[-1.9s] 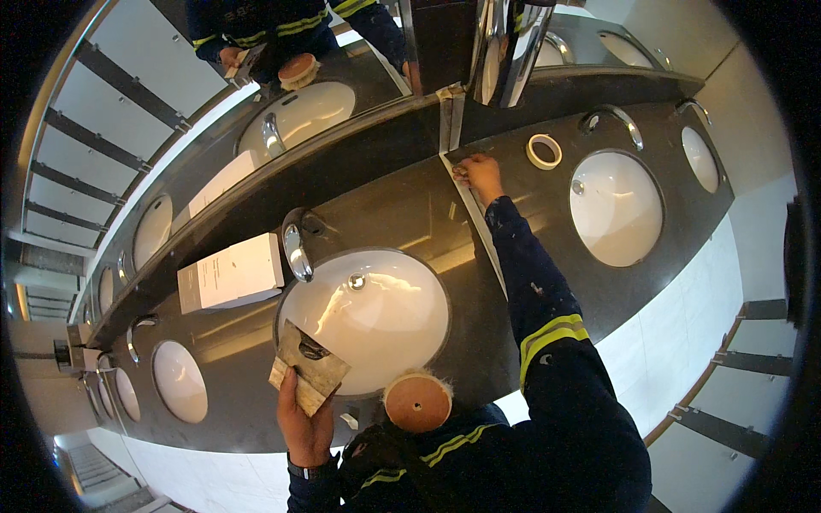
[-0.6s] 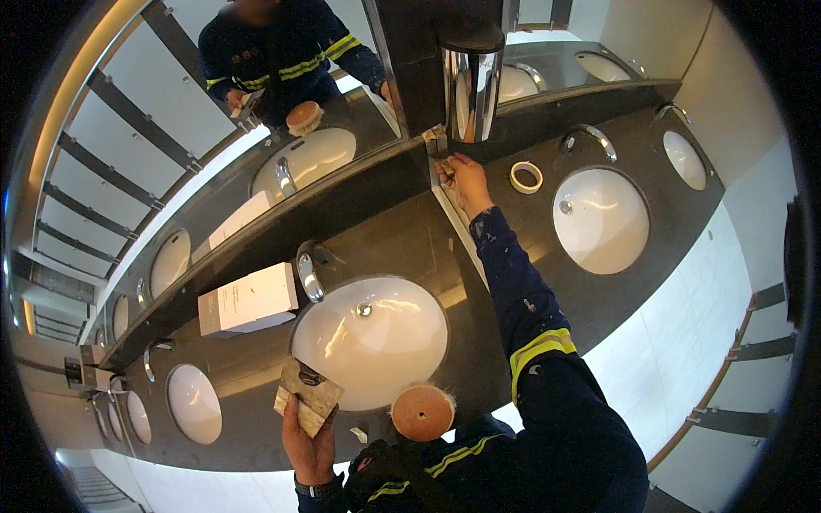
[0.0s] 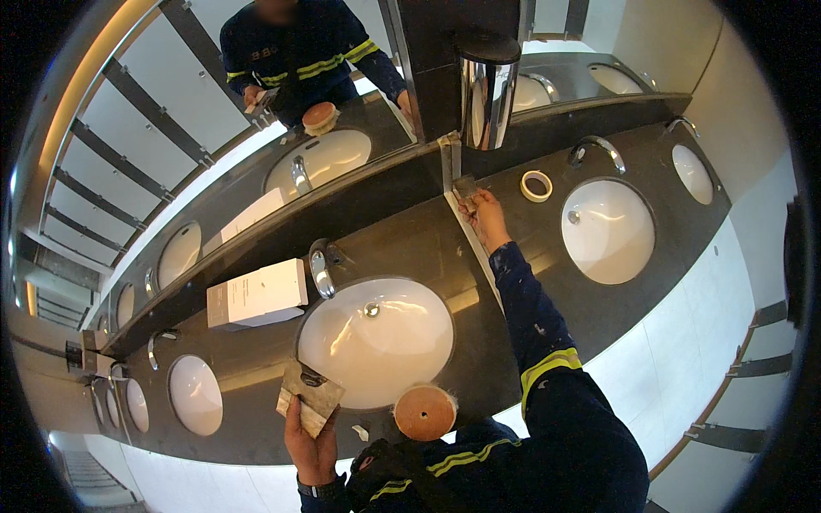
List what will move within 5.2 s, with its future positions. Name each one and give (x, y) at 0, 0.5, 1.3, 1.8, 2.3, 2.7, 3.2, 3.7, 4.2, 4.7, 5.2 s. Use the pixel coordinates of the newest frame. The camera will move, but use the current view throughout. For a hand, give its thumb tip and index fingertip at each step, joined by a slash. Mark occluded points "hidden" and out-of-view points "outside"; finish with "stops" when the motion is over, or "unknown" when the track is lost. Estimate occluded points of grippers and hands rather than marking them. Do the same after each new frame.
wide scraper with taped handle: (310, 396) (318, 397) (324, 395) (326, 394) (333, 395) (335, 391) (335, 390) (334, 390) (335, 390) (334, 392) (328, 393)
narrow putty knife: (466, 191) (458, 172) (465, 166) (470, 155) (457, 185) (465, 173) (459, 183) (459, 192) (466, 185) (460, 206) (455, 201)
left hand: (290, 401)/(298, 381) (298, 404)/(304, 387) (305, 400)/(312, 383) (306, 399)/(314, 383) (313, 402)/(322, 388) (315, 397)/(322, 383) (318, 399)/(324, 385) (319, 398)/(325, 385) (315, 396)/(324, 382) (316, 397)/(320, 383) (307, 398)/(314, 383)
right hand: (474, 194)/(470, 190) (466, 174)/(469, 171) (471, 170)/(476, 167) (476, 160)/(481, 159) (463, 184)/(466, 181) (474, 176)/(479, 173) (468, 188)/(472, 186) (467, 195)/(469, 190) (470, 188)/(475, 187) (468, 200)/(463, 202) (460, 196)/(457, 199)

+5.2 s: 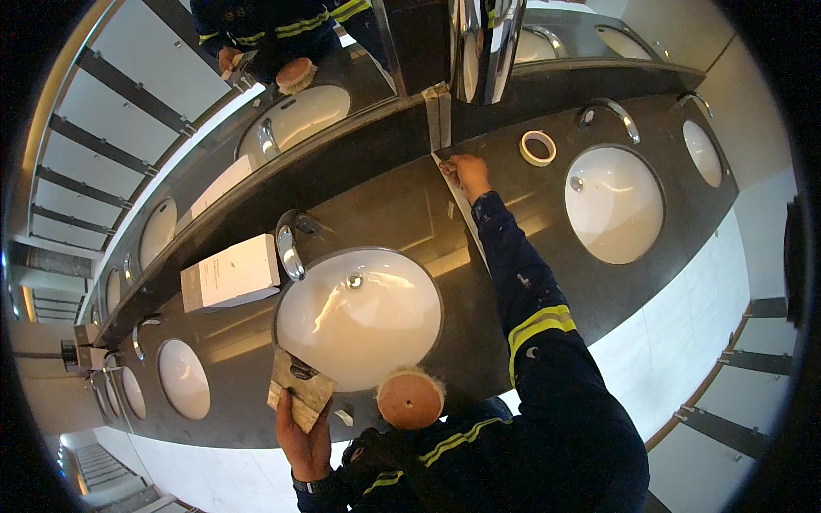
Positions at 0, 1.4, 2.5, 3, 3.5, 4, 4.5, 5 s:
wide scraper with taped handle: (303, 386) (292, 388) (286, 397) (284, 397) (246, 442) outside outside outside
narrow putty knife: (444, 160) (446, 121) (456, 134) (457, 124) (353, 311) (311, 503) outside outside
left hand: (280, 395)/(288, 375) (269, 399)/(278, 376) (264, 406)/(269, 383) (262, 407)/(268, 383) (236, 461)/(237, 443) outside outside outside
right hand: (451, 155)/(447, 159) (453, 114)/(446, 116) (463, 141)/(463, 128) (465, 128)/(466, 123) (374, 316)/(366, 312) (319, 505)/(315, 500) outside outside

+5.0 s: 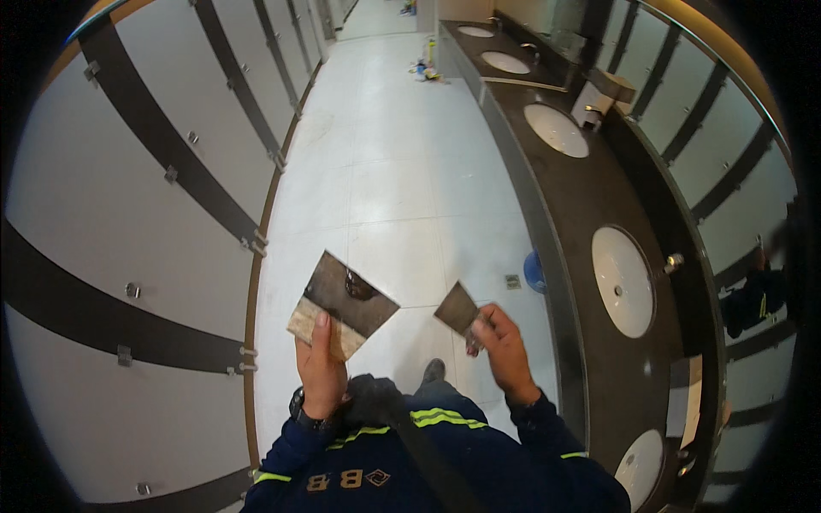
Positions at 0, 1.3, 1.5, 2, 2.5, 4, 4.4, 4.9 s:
wide scraper with taped handle: (341, 305) (356, 68) (374, 45) (390, 29) (390, 12) (470, 15) stops
narrow putty knife: (462, 314) (387, 48) (389, 34) (404, 24) (486, 47) (562, 100) stops
left hand: (317, 316)/(320, 295) (343, 62)/(353, 65) (363, 42)/(373, 42) (382, 25)/(390, 25) (384, 9)/(390, 9) (468, 18)/(471, 15) stops
right hand: (477, 322)/(471, 323) (392, 49)/(390, 50) (392, 39)/(392, 30) (407, 32)/(405, 21) (485, 49)/(485, 49) (563, 101)/(563, 102) stops

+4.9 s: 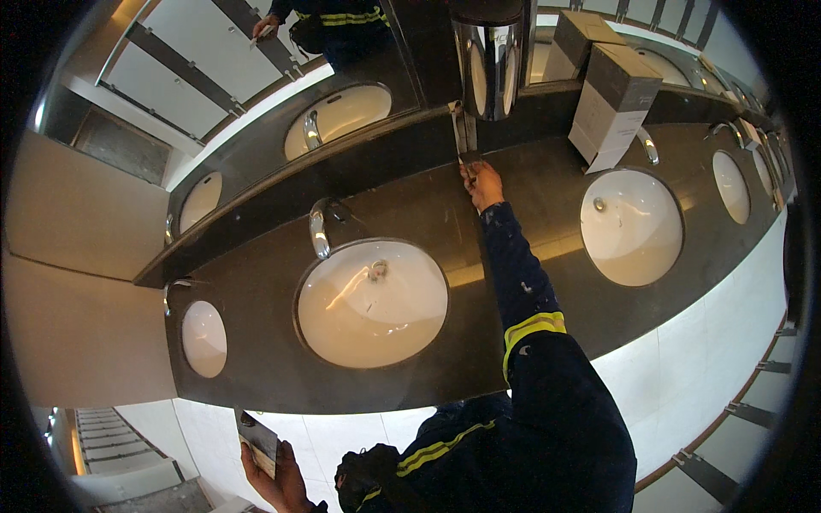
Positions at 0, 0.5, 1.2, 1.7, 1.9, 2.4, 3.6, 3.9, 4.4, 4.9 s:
wide scraper with taped handle: (259, 441) (259, 444) (258, 443) (253, 442) (253, 440) (254, 440) (278, 450) (297, 443) stops
narrow putty knife: (467, 168) (470, 152) (465, 131) (477, 180) (477, 173) (476, 166) (475, 111) (484, 113) stops
left hand: (278, 446)/(255, 433) (267, 446)/(254, 433) (276, 448)/(253, 433) (252, 446)/(249, 434) (239, 445)/(245, 433) (239, 444)/(248, 433) (267, 456)/(272, 447) (280, 450)/(288, 442) (314, 447)/(290, 440) (306, 443)/(289, 435)
right hand: (474, 163)/(472, 161) (475, 151)/(472, 150) (472, 131)/(471, 130) (486, 182)/(477, 180) (486, 176)/(477, 174) (472, 166)/(475, 158) (468, 123)/(481, 113) (473, 121)/(489, 114) (468, 117)/(488, 103) (473, 121)/(488, 115)

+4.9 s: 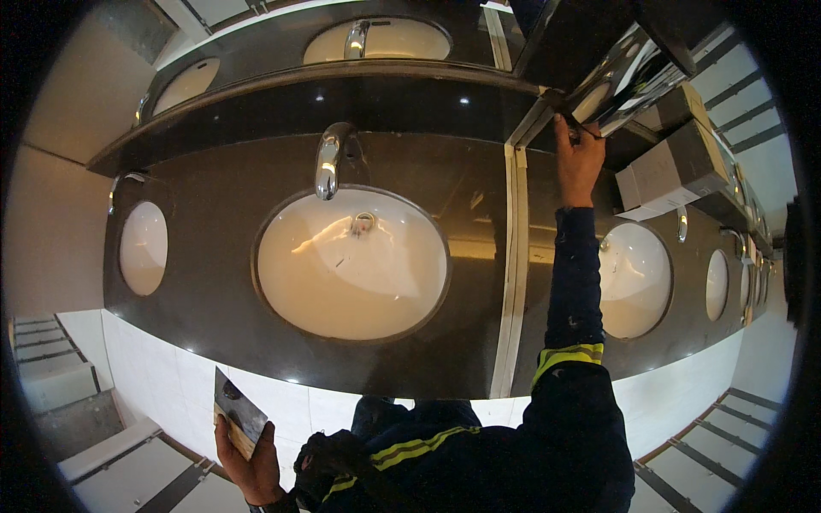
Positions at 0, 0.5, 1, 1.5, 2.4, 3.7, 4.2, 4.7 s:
narrow putty knife: (567, 115) (560, 116) (557, 118) (555, 131) (513, 165) (510, 168) (520, 152) (540, 150)
right hand: (557, 118)/(569, 119) (551, 126)/(566, 120) (545, 126)/(563, 118) (549, 141)/(561, 134) (516, 168)/(510, 168) (518, 166)/(513, 165) (528, 148)/(523, 147) (555, 153)/(548, 151)

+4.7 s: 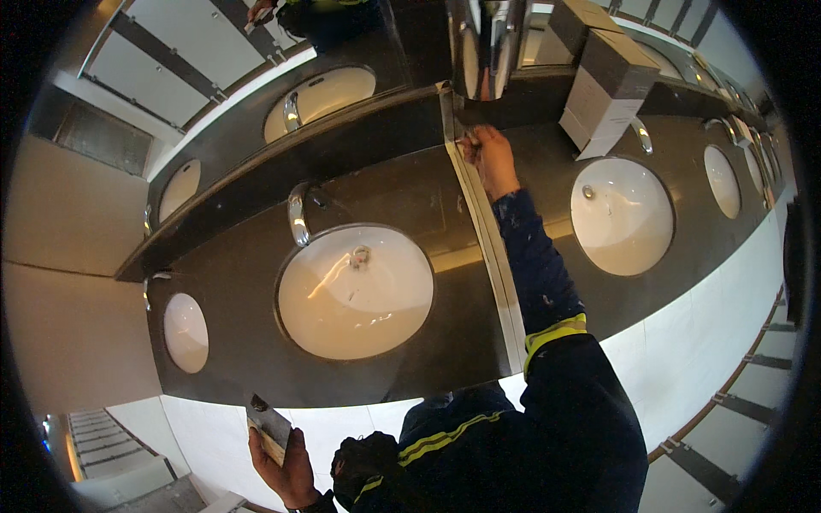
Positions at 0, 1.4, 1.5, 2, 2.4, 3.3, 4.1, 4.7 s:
wide scraper with taped handle: (268, 427) outside outside outside outside outside outside outside
narrow putty knife: (464, 136) outside outside outside outside (503, 428) (498, 234) (484, 189)
left hand: (281, 431)/(263, 418) outside outside outside outside outside outside outside
right hand: (478, 132)/(472, 134) outside outside outside outside (510, 435)/(502, 427) (512, 239)/(506, 226) (491, 190)/(484, 181)

